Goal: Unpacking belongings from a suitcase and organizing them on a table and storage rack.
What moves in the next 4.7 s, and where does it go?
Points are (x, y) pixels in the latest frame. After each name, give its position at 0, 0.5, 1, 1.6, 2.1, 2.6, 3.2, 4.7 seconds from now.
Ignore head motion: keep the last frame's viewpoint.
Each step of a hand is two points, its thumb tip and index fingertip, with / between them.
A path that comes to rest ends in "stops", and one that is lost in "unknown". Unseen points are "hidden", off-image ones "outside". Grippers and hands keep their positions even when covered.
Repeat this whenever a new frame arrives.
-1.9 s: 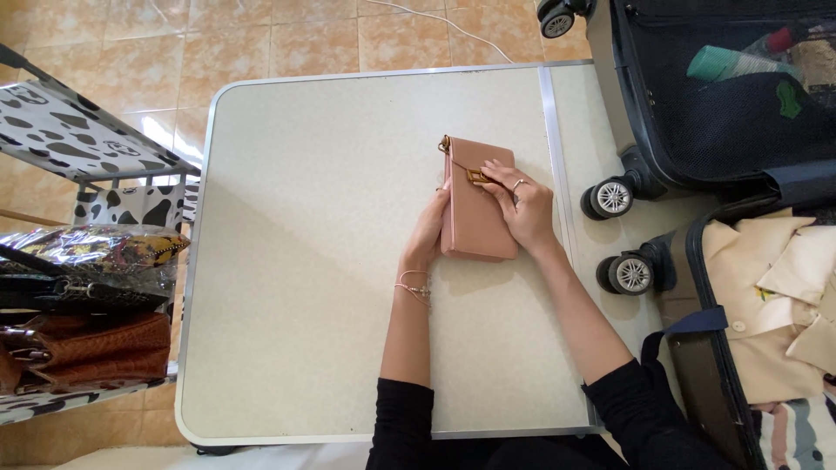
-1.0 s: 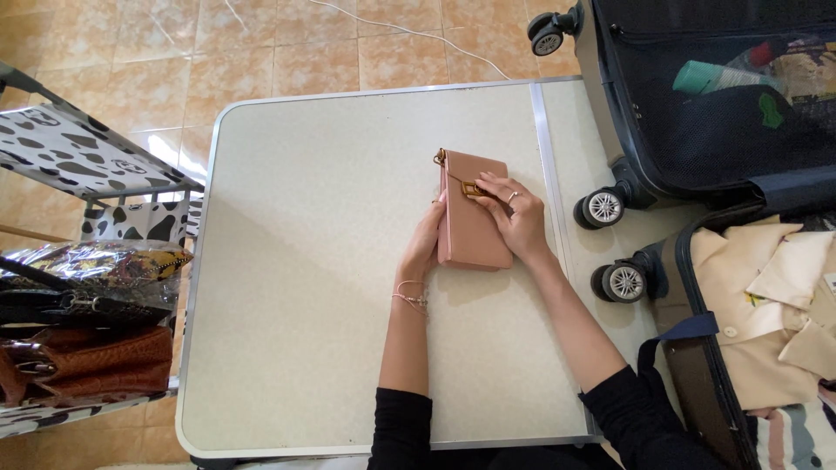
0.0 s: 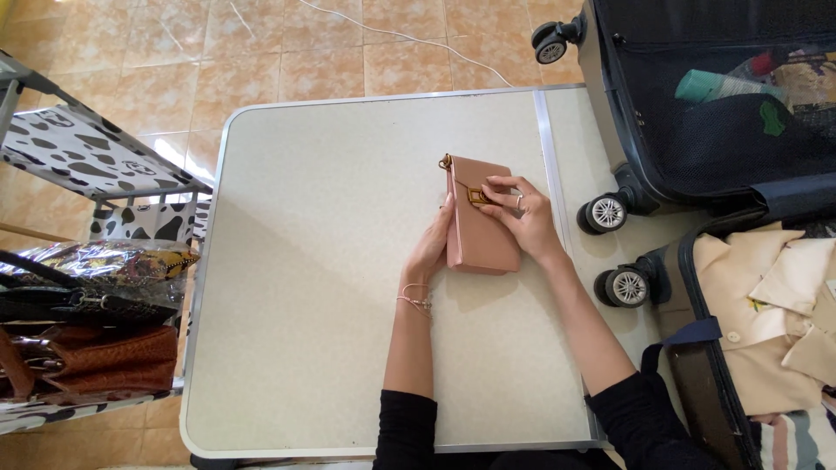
left hand: (449, 200)/(467, 194) (460, 204)/(465, 192) stops
right hand: (484, 210)/(483, 187) (482, 209)/(484, 185) (483, 206)/(486, 182) (500, 185)/(495, 179) (481, 206)/(489, 183) (491, 197)/(489, 180) (492, 208)/(492, 190) (489, 212)/(492, 187)

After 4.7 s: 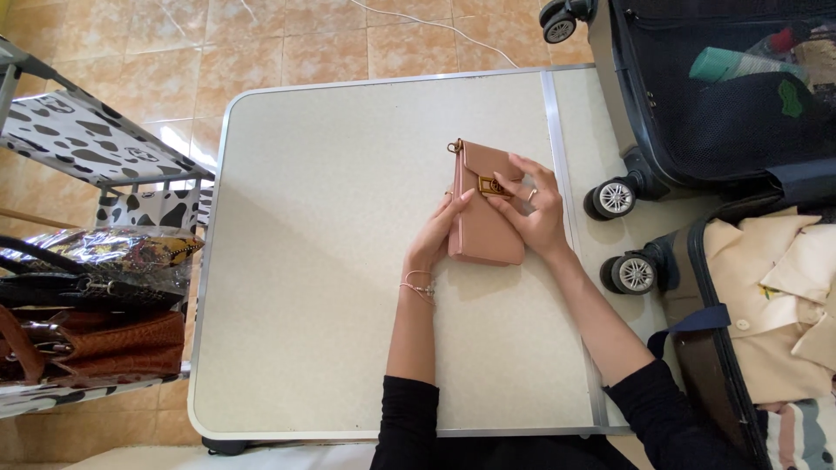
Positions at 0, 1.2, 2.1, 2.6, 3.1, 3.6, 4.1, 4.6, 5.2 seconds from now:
small pink purse with gold clasp: (487, 202) (490, 204) (491, 204) (491, 206) (491, 203) (494, 197) (495, 176) (488, 178) (487, 178)
left hand: (466, 192)/(469, 180) (468, 194)/(468, 179) (465, 193)/(473, 183) (461, 194)/(477, 188) (463, 191)/(474, 185) (471, 170)/(482, 164) (450, 150)/(477, 144) (442, 152)/(467, 148) (442, 153)/(463, 151)
right hand: (491, 201)/(495, 176) (500, 191)/(497, 172) (496, 198)/(495, 179) (494, 199)/(491, 181) (492, 198)/(491, 179) (499, 179)/(496, 164) (495, 158)/(488, 142) (489, 156)/(484, 147) (491, 160)/(483, 148)

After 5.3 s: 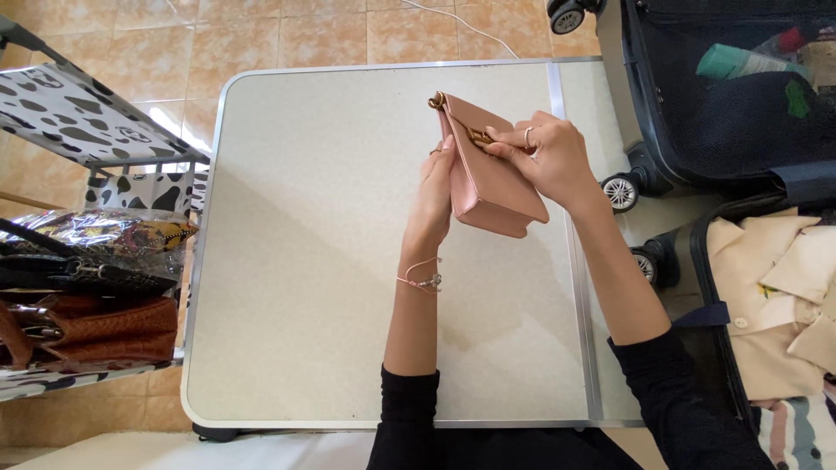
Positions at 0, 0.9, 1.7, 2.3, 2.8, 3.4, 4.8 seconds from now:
small pink purse with gold clasp: (491, 167) (496, 164) (500, 166) (499, 168) (497, 169) (497, 169) (502, 183)
left hand: (447, 140)/(468, 136) (463, 136)/(482, 137) (468, 139)/(489, 134) (469, 140)/(489, 141) (457, 141)/(480, 145) (457, 141)/(478, 143) (394, 132)/(353, 104)
right hand: (493, 150)/(488, 136) (508, 145)/(511, 122) (506, 153)/(514, 125) (508, 159)/(509, 135) (513, 138)/(506, 123) (506, 148)/(501, 127) (515, 193)/(518, 155)

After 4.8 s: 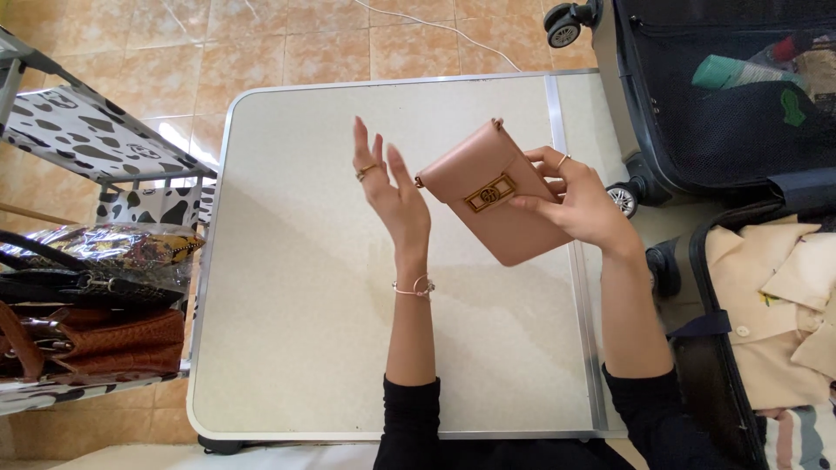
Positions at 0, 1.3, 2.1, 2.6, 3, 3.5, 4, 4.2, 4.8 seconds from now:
left hand: (391, 147)/(351, 121) (481, 165)/(417, 122) (478, 159)/(462, 123) (470, 161)/(469, 133) (492, 166)/(484, 154) (488, 166)/(476, 167) (496, 181)/(480, 165) (505, 212)/(481, 153) (498, 178)/(500, 171)
right hand: (510, 204)/(513, 167) (523, 167)/(500, 179) (531, 172)/(518, 199) (535, 175)/(510, 192) (536, 179)/(513, 193) (537, 180)/(511, 195) (535, 179)/(520, 200) (531, 173)/(510, 189) (524, 175)/(511, 171)

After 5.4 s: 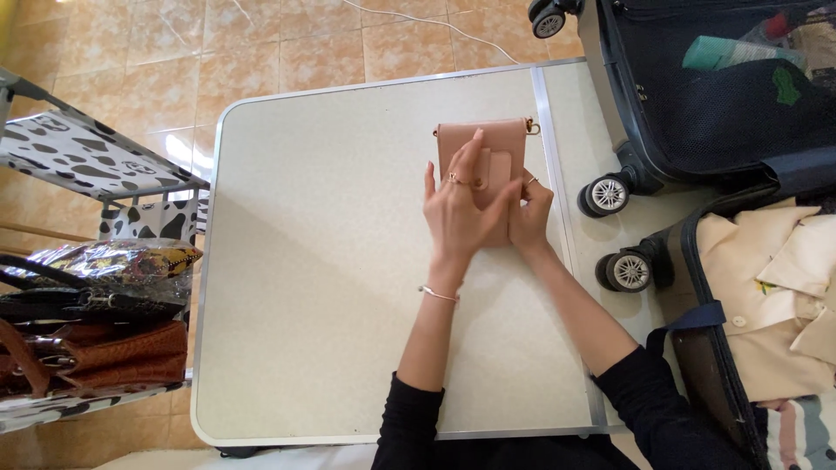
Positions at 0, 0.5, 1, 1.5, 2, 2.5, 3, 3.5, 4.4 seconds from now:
small pink purse with gold clasp: (483, 183) (459, 181) (448, 181) (463, 182) (474, 191) (468, 191) (470, 194) stops
left hand: (517, 185)/(477, 134) (439, 169)/(427, 130) (416, 169)/(419, 126) (479, 173)/(449, 135) (466, 172)/(462, 169) (462, 169)/(457, 164) (462, 171)/(458, 165) (393, 159)/(389, 133) (460, 175)/(458, 166)
right hand: (509, 177)/(505, 165) (472, 206)/(488, 163) (464, 230)/(462, 161) (489, 218)/(488, 166) (496, 188)/(493, 185) (518, 185)/(492, 190) (516, 185)/(495, 191) stops

